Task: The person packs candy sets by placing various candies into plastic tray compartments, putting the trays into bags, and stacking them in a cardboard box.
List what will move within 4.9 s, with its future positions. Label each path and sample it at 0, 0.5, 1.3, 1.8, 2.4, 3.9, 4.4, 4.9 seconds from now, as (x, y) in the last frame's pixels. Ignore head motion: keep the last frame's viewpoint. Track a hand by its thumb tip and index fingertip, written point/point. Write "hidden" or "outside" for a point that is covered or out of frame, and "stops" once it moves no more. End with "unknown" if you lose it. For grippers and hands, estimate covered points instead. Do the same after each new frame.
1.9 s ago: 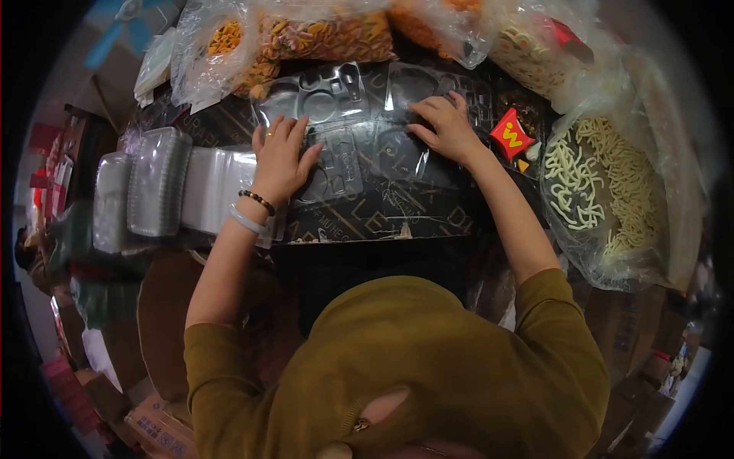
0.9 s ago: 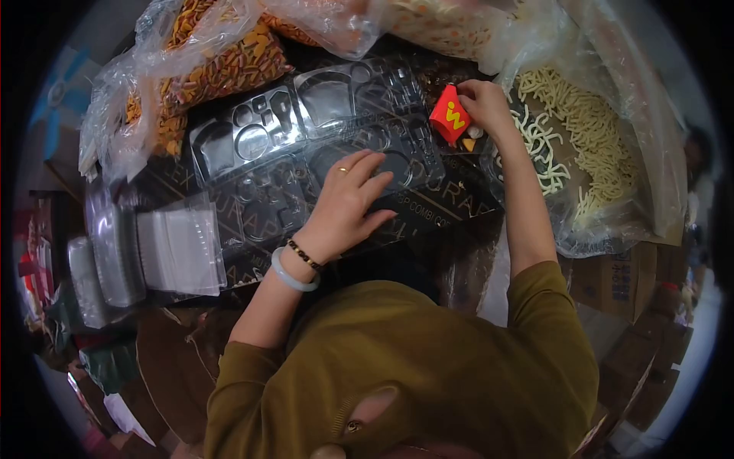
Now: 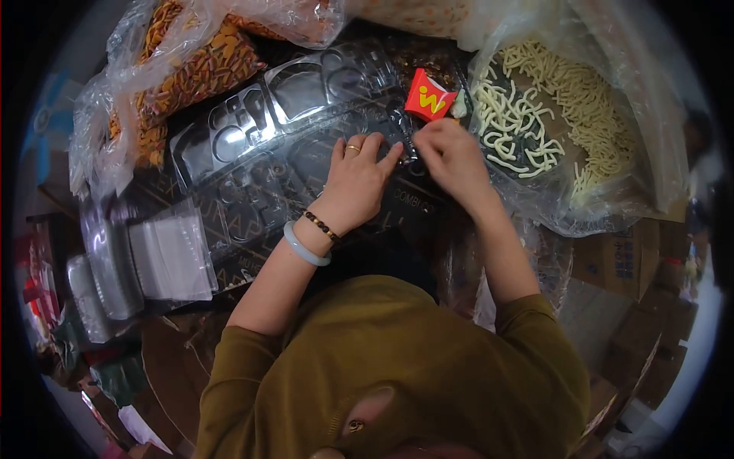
red paper fries carton: (429, 96) (429, 96) (429, 96) (502, 96) (523, 123) stops
small brown cola candy: hidden hidden hidden hidden (448, 72) hidden (371, 76) (371, 76)
left hand: (381, 177)/(399, 144) (389, 173)/(405, 148) (393, 177)/(403, 150) (399, 185)/(405, 153) (400, 180)/(407, 149) (389, 106)/(380, 74) (255, 229)/(228, 163) (257, 229)/(230, 204)
right hand: (420, 143)/(420, 141) (448, 79)/(449, 71) (413, 165)/(411, 154) (501, 90)/(513, 76) (452, 75)/(452, 67) (449, 69)/(450, 59) (459, 80)/(458, 69) (279, 206)/(266, 190)

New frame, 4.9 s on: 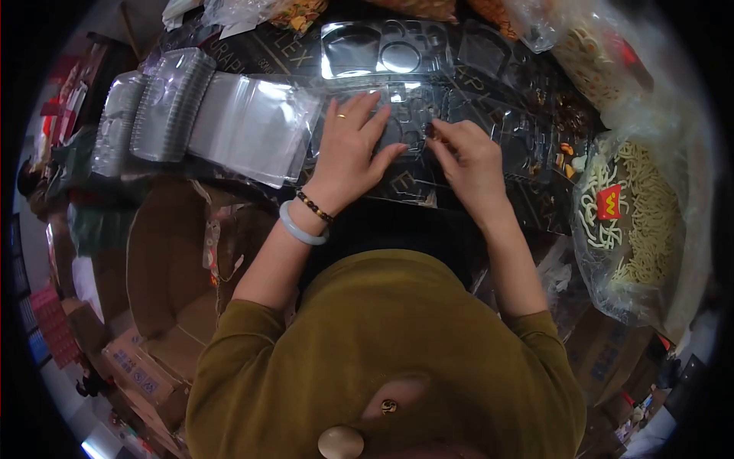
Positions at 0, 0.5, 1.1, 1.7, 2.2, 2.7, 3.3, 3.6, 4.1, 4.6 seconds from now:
small brown cola candy: (430, 131) (409, 151) (412, 154) (413, 148) (413, 143) (413, 143) (413, 143) (413, 143) (413, 143) hidden
left hand: (396, 148)/(390, 108) (398, 166)/(409, 127) (399, 167)/(408, 136) (406, 177)/(424, 144) (390, 78)/(394, 58) (402, 80)/(399, 74) (405, 80)/(424, 62) (406, 80)/(425, 64) (428, 94)/(434, 73) (484, 127)/(496, 107)
right hand: (436, 142)/(437, 121) (415, 159)/(414, 152) (416, 168)/(417, 153) (568, 137)/(571, 131) (585, 134)/(588, 129) (584, 135)/(586, 131) (437, 65)/(436, 59) (435, 76)/(434, 74) (440, 79)/(438, 76) (589, 164)/(589, 155)

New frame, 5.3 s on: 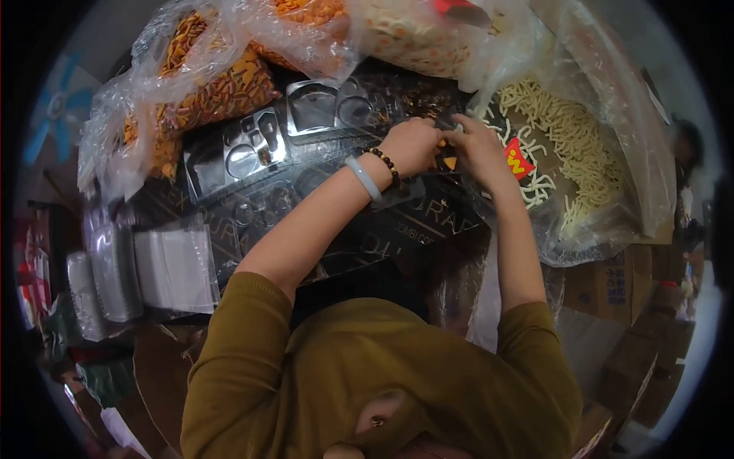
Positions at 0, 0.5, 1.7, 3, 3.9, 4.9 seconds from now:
green ice cream cone candy: (458, 129) (390, 103) (383, 93) stops
yellow ice cream cone candy: hidden hidden hidden (424, 112) (293, 108) (266, 135)
pale pink ice cream cone candy: hidden hidden hidden (383, 95) (231, 161) (275, 210)
mint ice cream cone candy: hidden hidden hidden hidden (223, 210) (220, 227)
left hand: (435, 150)/(435, 142) (356, 147)/(354, 127) (342, 125)/(350, 104) (415, 95)/(421, 88) (228, 180)/(223, 151) (253, 215)/(249, 197)
right hand: (466, 145)/(450, 127) (381, 83)/(396, 82) (465, 37)/(467, 38) (427, 110)/(433, 80) (301, 120)/(286, 116) (296, 184)/(296, 159)

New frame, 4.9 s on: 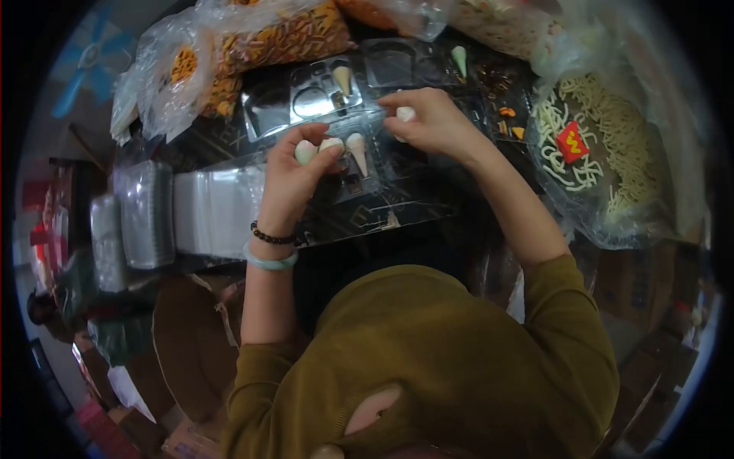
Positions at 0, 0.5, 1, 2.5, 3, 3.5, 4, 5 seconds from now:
pale pink ice cream cone candy: (405, 115) (446, 121) (478, 128) stops
mint ice cream cone candy: (305, 151) (405, 137) (428, 126) hidden (523, 124) stops
cream ice cream cone candy: (331, 146) (429, 136) (444, 123) hidden (513, 101) stops
orange mini burger candy: hidden hidden hidden hidden (350, 39) (322, 75) (323, 76) (314, 78)
left hand: (340, 146)/(333, 130) (437, 139)/(432, 128) (455, 127)/(448, 113) (316, 128)/(312, 113) (310, 129)/(303, 122) (304, 85)/(300, 74) (318, 84)/(313, 73) (431, 42)/(428, 26)
right hand: (388, 122)/(385, 101) (477, 140)/(478, 127) (504, 128)/(507, 110) outside (314, 43)/(329, 39) (305, 62)/(314, 59) (421, 58)/(430, 60) (445, 39)/(445, 32)

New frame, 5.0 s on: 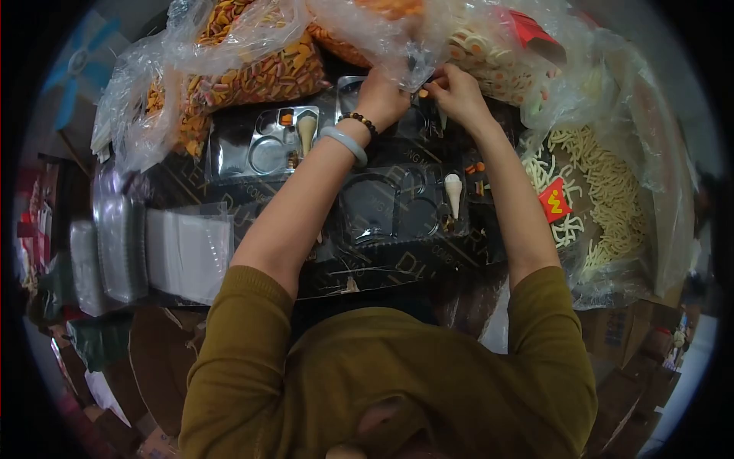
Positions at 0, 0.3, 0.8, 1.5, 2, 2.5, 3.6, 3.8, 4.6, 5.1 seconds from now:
orange mini burger candy: hidden hidden hidden (436, 185) (436, 185) (426, 183) (423, 170) stops
orange mini burger candy: hidden hidden hidden hidden (459, 166) (478, 172) (347, 187) (271, 209) stops
left hand: (413, 86)/(411, 68) (421, 83)/(414, 74) (424, 85)/(424, 77) (432, 103)/(431, 84) (426, 130)/(428, 108) (406, 243)/(410, 222) (287, 251)/(246, 205) (298, 273)/(243, 215) (289, 269)/(255, 208) (184, 94)/(178, 78)
right hand: (428, 83)/(431, 74) (427, 89)/(429, 86) (440, 81)/(441, 80) (443, 146)/(430, 129) (453, 159)/(445, 148) (430, 181)/(435, 176) (332, 203)/(331, 177) (264, 221)/(260, 204) (276, 241)/(271, 222) (297, 243)/(287, 210)

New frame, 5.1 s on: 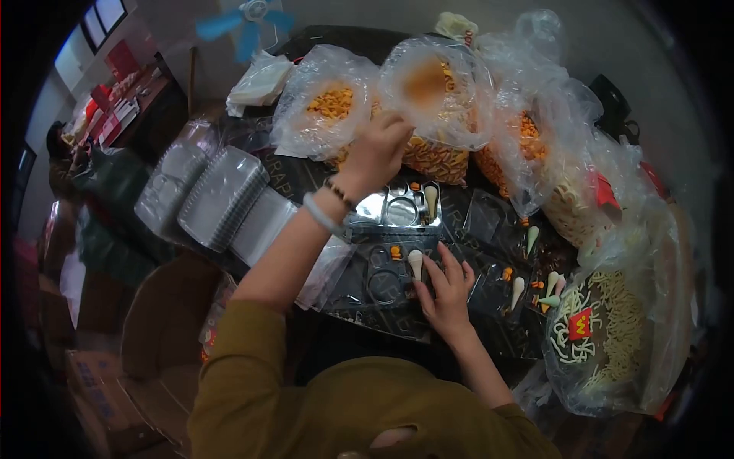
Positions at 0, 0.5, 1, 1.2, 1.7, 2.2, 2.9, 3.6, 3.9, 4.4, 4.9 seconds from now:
yellow pizza slice candy: hidden hidden hidden (454, 84) (470, 266) (515, 298) (512, 292) (508, 286) stops
bunch of yellow pizza candies: hidden hidden hidden (449, 86) (445, 266) (470, 290) (474, 286) (461, 261) (457, 264) hidden hidden
left hand: (410, 138)/(412, 124) (457, 89)/(448, 86) (434, 67)/(440, 57) (441, 73)/(450, 69) (467, 272)/(472, 255) (478, 292)/(480, 284) (487, 299)/(491, 283) (481, 269)/(480, 263) (478, 267)/(480, 259) (416, 223)/(416, 211) (383, 222)/(379, 205)
right hand: (415, 286)/(425, 259) (448, 289)/(454, 273) (455, 284)/(458, 274) (469, 284)/(472, 275) (478, 273)/(475, 263) (520, 298)/(520, 293) (493, 305)/(493, 296) (525, 232)/(528, 231) (522, 233)/(524, 232) (444, 217)/(446, 213) (421, 196)/(426, 193)

